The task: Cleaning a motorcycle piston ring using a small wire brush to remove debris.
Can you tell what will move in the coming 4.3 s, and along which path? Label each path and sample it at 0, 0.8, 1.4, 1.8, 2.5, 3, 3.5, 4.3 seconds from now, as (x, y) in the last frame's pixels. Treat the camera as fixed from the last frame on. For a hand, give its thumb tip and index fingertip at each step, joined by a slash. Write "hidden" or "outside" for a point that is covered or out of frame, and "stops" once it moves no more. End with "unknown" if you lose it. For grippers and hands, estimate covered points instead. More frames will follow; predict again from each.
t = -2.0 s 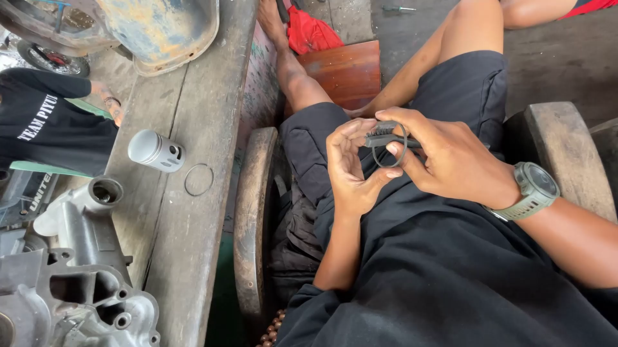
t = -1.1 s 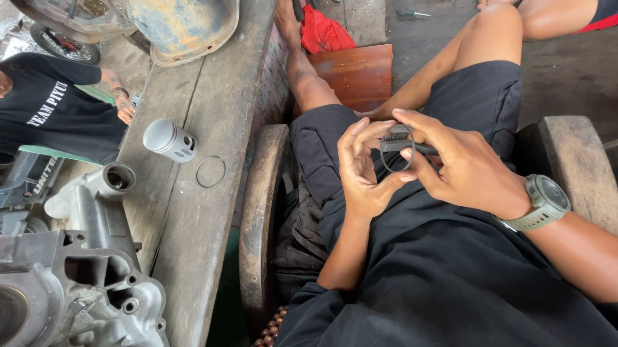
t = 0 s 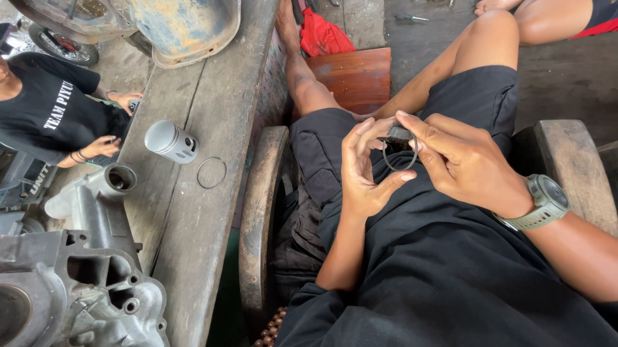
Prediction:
small dark wire brush: (403, 135) (400, 142) (395, 139) (393, 142) stops
left hand: (412, 175)/(371, 121) (402, 173)/(361, 122) (398, 174)/(359, 130) (395, 175)/(356, 122) (395, 179)/(357, 118) (396, 178)/(355, 120) (394, 177)/(357, 124) (393, 174)/(362, 118)
right hand: (422, 143)/(401, 113) (415, 155)/(399, 111) (412, 150)/(394, 116) (409, 153)/(394, 118) (406, 157)/(391, 121) stops

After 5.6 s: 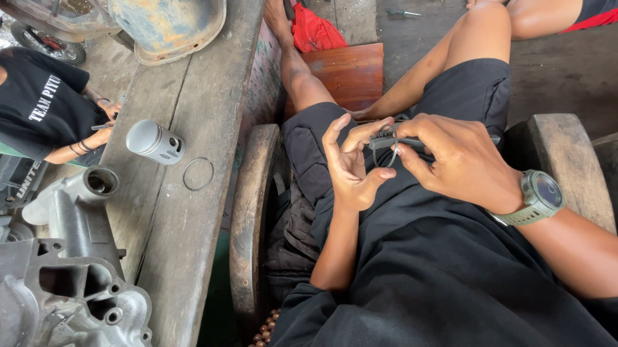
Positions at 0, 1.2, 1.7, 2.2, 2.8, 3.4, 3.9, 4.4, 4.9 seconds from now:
small dark wire brush: (388, 142) (383, 154) (378, 155) (378, 155) (380, 149) (381, 140) (381, 141) (382, 139) (385, 133)
left hand: (391, 173)/(348, 116) (390, 177)/(349, 121) (386, 179)/(349, 122) (387, 180)/(348, 123) (386, 178)/(350, 126) (383, 171)/(346, 125) (386, 171)/(349, 125) (389, 171)/(352, 124) (392, 164)/(366, 113)
right hand: (400, 146)/(402, 137) (397, 157)/(392, 148) (395, 158)/(387, 148) (396, 159)/(388, 147) (400, 149)/(394, 142) (400, 144)/(396, 136) (395, 146)/(395, 138) (396, 144)/(398, 138) (400, 140)/(397, 126)

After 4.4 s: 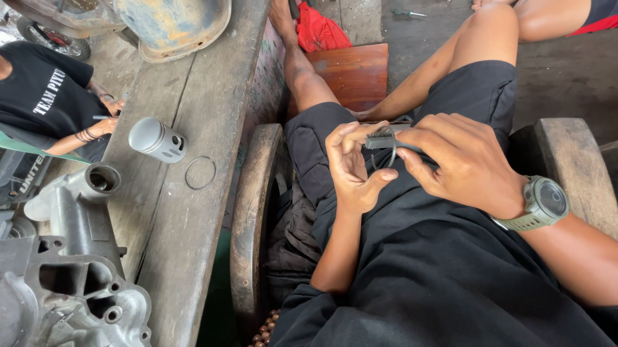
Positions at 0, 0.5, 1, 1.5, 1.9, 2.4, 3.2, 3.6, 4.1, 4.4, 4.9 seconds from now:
left hand: (392, 174)/(356, 126) (396, 168)/(371, 115) (401, 169)/(385, 118) (393, 169)/(362, 111) (393, 172)/(356, 110) (393, 175)/(348, 115) (395, 175)/(348, 120) (397, 172)/(349, 118) (396, 168)/(348, 114) (396, 164)/(354, 111) (404, 163)/(356, 115)
right hand: (400, 147)/(402, 141) (404, 143)/(401, 129) (407, 142)/(398, 134) (409, 140)/(403, 131) (408, 143)/(405, 133) (409, 141)/(407, 132) (405, 145)/(404, 146) (406, 141)/(409, 142) (404, 143)/(409, 144) (407, 138)/(412, 136) (409, 134)/(413, 133)

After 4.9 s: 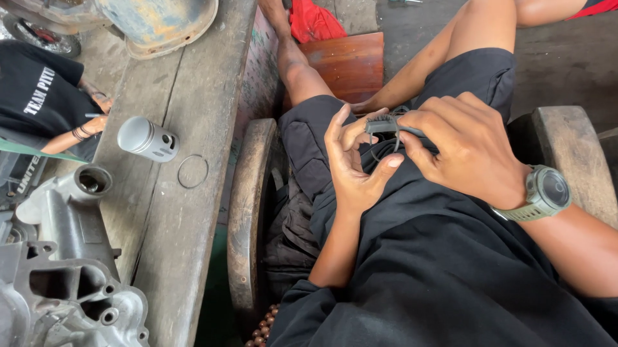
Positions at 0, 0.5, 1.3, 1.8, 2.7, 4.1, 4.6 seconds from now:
small dark wire brush: (387, 126) (389, 125) (380, 137) (385, 129) (383, 133) (377, 147) (380, 140)
left hand: (399, 158)/(349, 109) (402, 154)/(353, 102) (395, 161)/(334, 115) (393, 165)/(332, 113) (391, 172)/(328, 117) stops
right hand: (403, 127)/(407, 126) (405, 127)/(409, 125) (399, 138)/(400, 136) (402, 130)/(404, 126) (400, 134)/(402, 130) (397, 144)/(395, 143) (401, 139)/(400, 137)

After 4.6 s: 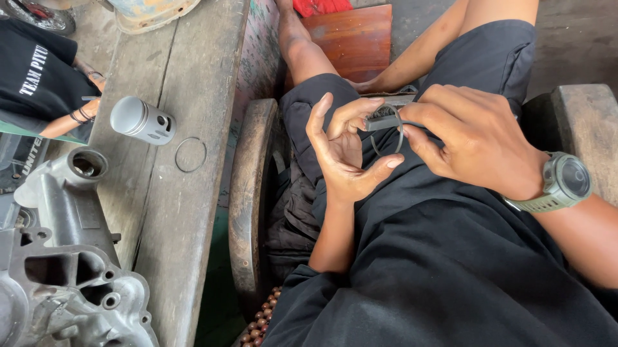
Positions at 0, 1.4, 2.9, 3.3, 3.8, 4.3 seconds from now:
left hand: (400, 159)/(330, 98) (393, 158)/(331, 94) (389, 171)/(377, 103) (386, 168)/(379, 97) (388, 170)/(380, 99) (388, 167)/(376, 101)
right hand: (408, 121)/(408, 118) (409, 121)/(393, 109) (411, 119)/(386, 110) (410, 119)/(389, 109) (414, 118)/(390, 106) (401, 133)/(389, 122)

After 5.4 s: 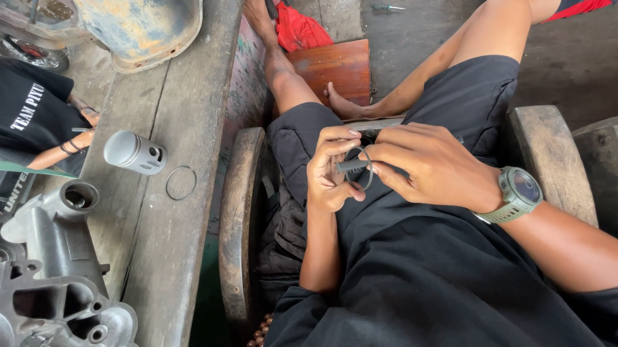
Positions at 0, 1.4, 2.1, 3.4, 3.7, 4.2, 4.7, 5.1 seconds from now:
thin metal piston ring: (357, 168) (357, 179) (344, 171) (352, 172) (352, 172) (350, 167) (349, 162) (346, 162)
small dark wire brush: (355, 165) (353, 175) (348, 173) (352, 164) (351, 168) (348, 176) stops
left hand: (364, 197)/(356, 144) (361, 206)/(357, 151) (354, 199)/(344, 142) (355, 201)/(351, 143) (354, 200)/(352, 143) (351, 194)/(349, 137) (349, 189)/(346, 132) (347, 189)/(345, 131)
right hand: (375, 160)/(369, 166) (369, 171)/(369, 168) (366, 174)/(364, 168) (371, 165)/(369, 163) (371, 167)/(367, 163) (371, 174)/(364, 170) (372, 168)/(368, 172) (373, 164)/(368, 170)

